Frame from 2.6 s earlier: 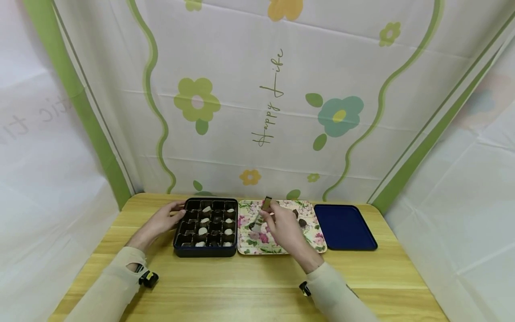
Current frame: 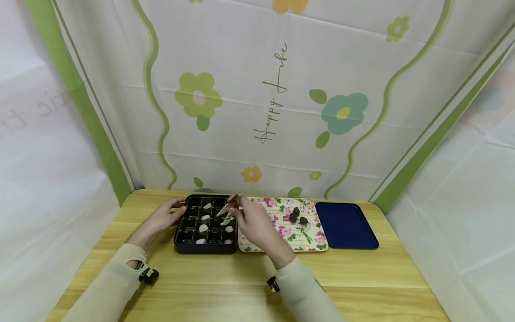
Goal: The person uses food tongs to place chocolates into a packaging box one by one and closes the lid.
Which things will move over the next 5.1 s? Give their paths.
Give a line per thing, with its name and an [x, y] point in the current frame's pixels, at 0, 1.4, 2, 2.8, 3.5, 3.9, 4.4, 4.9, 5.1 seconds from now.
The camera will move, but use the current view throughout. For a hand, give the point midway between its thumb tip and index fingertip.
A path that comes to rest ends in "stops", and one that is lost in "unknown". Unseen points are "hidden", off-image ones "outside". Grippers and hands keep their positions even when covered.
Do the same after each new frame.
metal food tongs: [228, 207] [301, 205] [299, 208] [299, 208] [298, 207] [294, 209] [290, 208] [278, 205] [266, 202]
dark chocolate piece: [293, 217] [293, 217] [293, 216] [283, 226] [285, 220] [284, 220] [281, 222] [268, 218] [256, 214]
right hand: [227, 209] [304, 208] [301, 210] [302, 205] [298, 207] [294, 208] [295, 211] [282, 206] [270, 203]

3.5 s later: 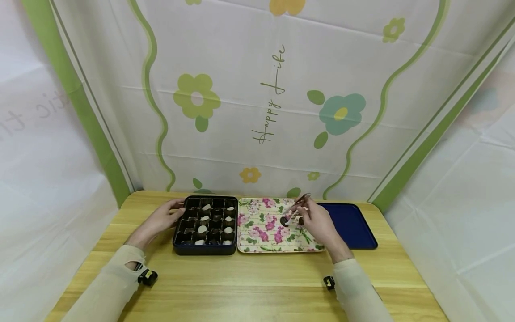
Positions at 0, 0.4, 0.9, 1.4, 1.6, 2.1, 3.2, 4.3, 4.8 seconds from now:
metal food tongs: [296, 207] [293, 209] [289, 209] [276, 206] [265, 202] [231, 200] [190, 213] [258, 198] [293, 196]
dark chocolate piece: [284, 221] [283, 220] [279, 222] [267, 218] [255, 215] [223, 213] [185, 225] [187, 229] [187, 229]
right hand: [297, 207] [293, 208] [294, 211] [280, 207] [269, 203] [230, 203] [189, 215] [257, 197] [293, 192]

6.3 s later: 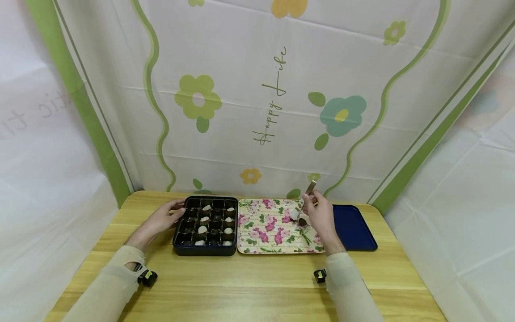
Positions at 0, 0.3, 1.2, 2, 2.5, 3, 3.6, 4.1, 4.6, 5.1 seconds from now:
metal food tongs: [304, 199] [304, 201] [296, 206] [291, 206] [290, 206] [282, 205] [241, 194] [206, 198] [195, 201] [219, 195]
dark chocolate piece: [294, 217] [293, 219] [284, 222] [282, 221] [282, 222] [274, 218] [232, 205] [200, 209] [188, 215] [190, 216]
right hand: [304, 196] [305, 198] [297, 203] [288, 208] [287, 211] [282, 209] [237, 198] [203, 201] [193, 203] [216, 198]

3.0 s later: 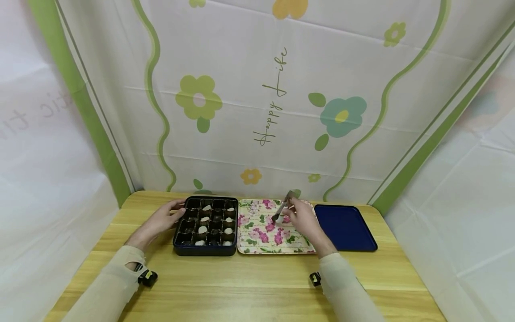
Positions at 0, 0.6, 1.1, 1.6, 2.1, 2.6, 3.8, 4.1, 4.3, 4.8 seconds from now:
metal food tongs: [282, 206] [241, 194] [207, 198] [195, 201] [219, 195] [264, 195] [310, 211] [312, 207] [307, 211] [306, 210]
dark chocolate piece: [274, 218] [233, 205] [200, 209] [188, 215] stops
dark chocolate piece: [302, 222] [302, 222] [302, 222] [302, 222] [302, 222] hidden [302, 221] [298, 220] [290, 228] [290, 228]
right hand: [282, 209] [238, 198] [203, 201] [193, 203] [216, 198] [262, 196] [310, 216] [310, 214] [306, 215] [304, 213]

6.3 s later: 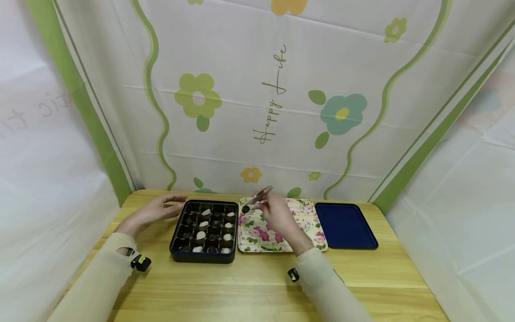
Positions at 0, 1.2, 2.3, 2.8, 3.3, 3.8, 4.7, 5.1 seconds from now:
metal food tongs: [257, 199] [197, 193] [243, 191] [277, 195] [286, 204] [281, 225] stops
dark chocolate piece: [245, 209] [190, 207] hidden hidden hidden hidden hidden hidden
right hand: [254, 202] [194, 195] [239, 193] [275, 197] [287, 207] [285, 226] [326, 231] [335, 248]

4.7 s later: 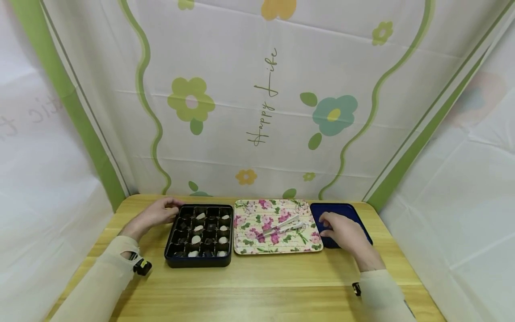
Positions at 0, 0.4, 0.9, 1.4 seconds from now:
navy blue box lid: [341, 225] [341, 225] [343, 225] [335, 202]
right hand: [321, 231] [330, 248] [334, 247] [345, 213]

